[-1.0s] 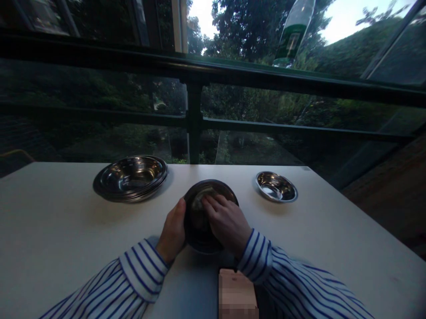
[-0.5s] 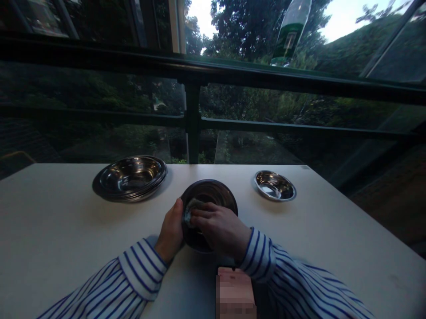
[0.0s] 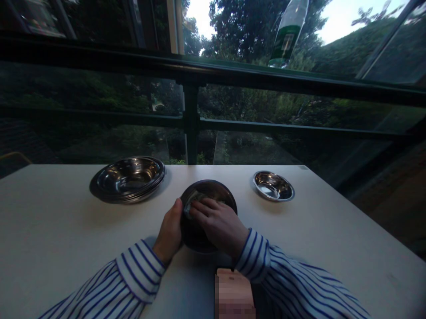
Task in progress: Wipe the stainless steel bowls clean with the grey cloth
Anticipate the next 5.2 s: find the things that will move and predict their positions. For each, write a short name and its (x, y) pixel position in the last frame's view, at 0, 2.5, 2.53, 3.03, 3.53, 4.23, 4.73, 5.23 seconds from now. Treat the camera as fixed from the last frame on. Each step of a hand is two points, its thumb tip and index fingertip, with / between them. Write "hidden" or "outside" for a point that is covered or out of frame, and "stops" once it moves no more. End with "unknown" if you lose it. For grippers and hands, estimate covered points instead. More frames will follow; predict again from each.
stainless steel bowl: (208, 216) (200, 210) (201, 211) (201, 211) (202, 211) (206, 212) (207, 216) (212, 228)
grey cloth: (193, 206) (191, 227) (188, 227) (184, 229) (191, 227) (215, 212) (189, 233) (206, 239)
left hand: (180, 199)/(193, 197) (169, 198)/(186, 195) (169, 198)/(186, 196) (169, 200)/(187, 196) (172, 198)/(187, 195) (181, 196)/(194, 198) (179, 197)/(193, 197) (185, 204)/(195, 213)
right hand: (198, 222)/(189, 211) (204, 237)/(193, 227) (201, 240)/(189, 229) (198, 249)/(186, 239) (202, 245)/(196, 240) (220, 224)/(219, 223) (203, 242)/(193, 248) (216, 246)/(213, 251)

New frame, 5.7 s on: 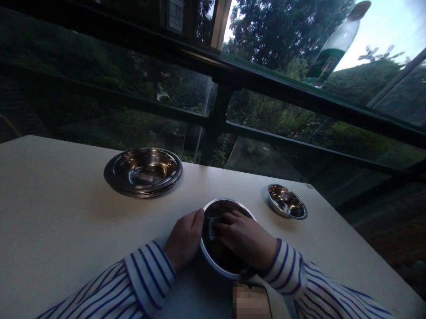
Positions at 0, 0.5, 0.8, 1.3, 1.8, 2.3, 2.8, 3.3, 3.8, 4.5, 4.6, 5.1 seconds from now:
grey cloth: (214, 229) (213, 236) (217, 219) (211, 235) (211, 222) (223, 220) (225, 224) (220, 231) (213, 220) (204, 232) (218, 245) (205, 225)
left hand: (207, 209)/(211, 225) (205, 207)/(211, 212) (204, 207)/(210, 203) (201, 204)/(207, 207) (202, 204)/(206, 200) (202, 204)/(206, 201) (204, 204)/(208, 201) (206, 204)/(211, 202) (206, 205)/(208, 201) (204, 204)/(206, 202) (206, 205)/(208, 203) (207, 206)/(210, 203)
right hand: (219, 234)/(216, 232) (216, 252)/(214, 252) (220, 226)/(219, 225) (218, 252)/(211, 250) (213, 229)/(213, 230) (225, 224)/(226, 225) (228, 227)/(230, 229) (224, 231)/(226, 233) (217, 223)/(215, 224) (210, 241)/(205, 242) (227, 247)/(222, 250) (211, 231)/(208, 232)

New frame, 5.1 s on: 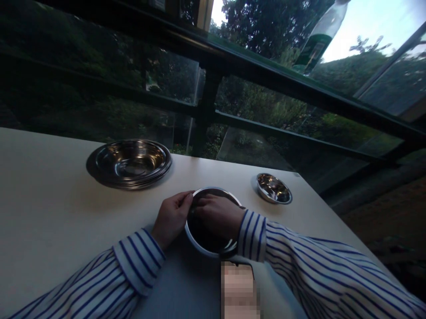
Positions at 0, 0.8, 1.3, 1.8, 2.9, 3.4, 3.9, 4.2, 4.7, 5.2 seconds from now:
grey cloth: (195, 214) (196, 218) (214, 224) (216, 226) (212, 226) (208, 225) (203, 223) (199, 223) (204, 211) (200, 216)
right hand: (201, 219)/(199, 220) (201, 223)/(199, 224) (220, 223)/(218, 224) (221, 222)/(219, 223) (218, 226)/(219, 227) (212, 227)/(211, 229) (208, 225)/(207, 227) (204, 225)/(203, 227) (208, 213)/(207, 215) (205, 218)/(204, 220)

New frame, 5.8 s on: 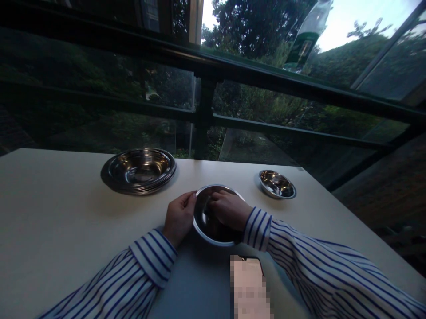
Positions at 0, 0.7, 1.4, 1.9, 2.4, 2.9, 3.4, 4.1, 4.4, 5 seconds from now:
grey cloth: (210, 210) (210, 206) (204, 215) (204, 221) (209, 216) (210, 210) (204, 211) (217, 205) (220, 225) (210, 205)
right hand: (212, 212)/(210, 213) (214, 209)/(210, 209) (209, 215)/(205, 217) (207, 219)/(203, 221) (212, 215)/(211, 217) (214, 215)/(213, 217) (208, 213)/(205, 216) (216, 205)/(218, 208) (226, 219)/(227, 221) (213, 205)/(209, 204)

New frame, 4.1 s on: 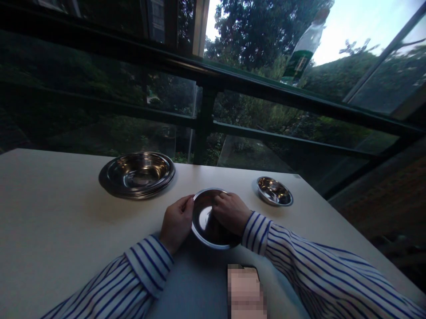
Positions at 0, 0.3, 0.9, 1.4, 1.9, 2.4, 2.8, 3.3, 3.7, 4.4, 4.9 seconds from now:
grey cloth: (214, 211) (217, 232) (207, 211) (195, 209) (193, 209) (207, 236) (203, 205) (217, 203) (199, 226) (204, 209) (219, 219)
right hand: (214, 211)/(216, 214) (224, 226)/(224, 228) (210, 211)/(207, 211) (197, 208)/(193, 208) (192, 210)/(188, 208) (213, 238)/(209, 242) (206, 209)/(205, 208) (216, 210)/(215, 210) (202, 233)/(194, 228) (207, 210)/(202, 207) (223, 225)/(218, 227)

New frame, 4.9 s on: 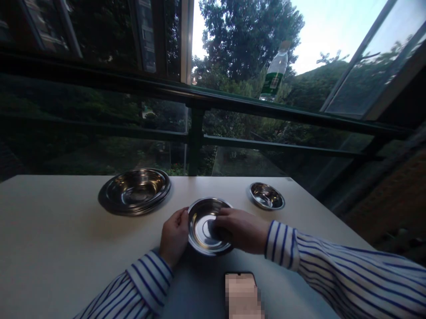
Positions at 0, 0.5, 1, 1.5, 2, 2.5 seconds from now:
stainless steel bowl: (212, 227) (209, 224) (208, 223) (211, 225) (211, 224) (204, 216)
grey cloth: (215, 229) (220, 244) (228, 219) (191, 200) (210, 197) (182, 212)
left hand: (190, 211)/(193, 208) (185, 210)/(187, 207) (185, 209)/(187, 206) (188, 209)/(192, 207) (187, 207)/(191, 207) (173, 204)/(178, 201)
right hand: (219, 234)/(215, 237) (229, 256)/(218, 254) (237, 223)/(228, 218) (198, 200)/(193, 200) (214, 198)/(211, 199) (185, 214)/(182, 218)

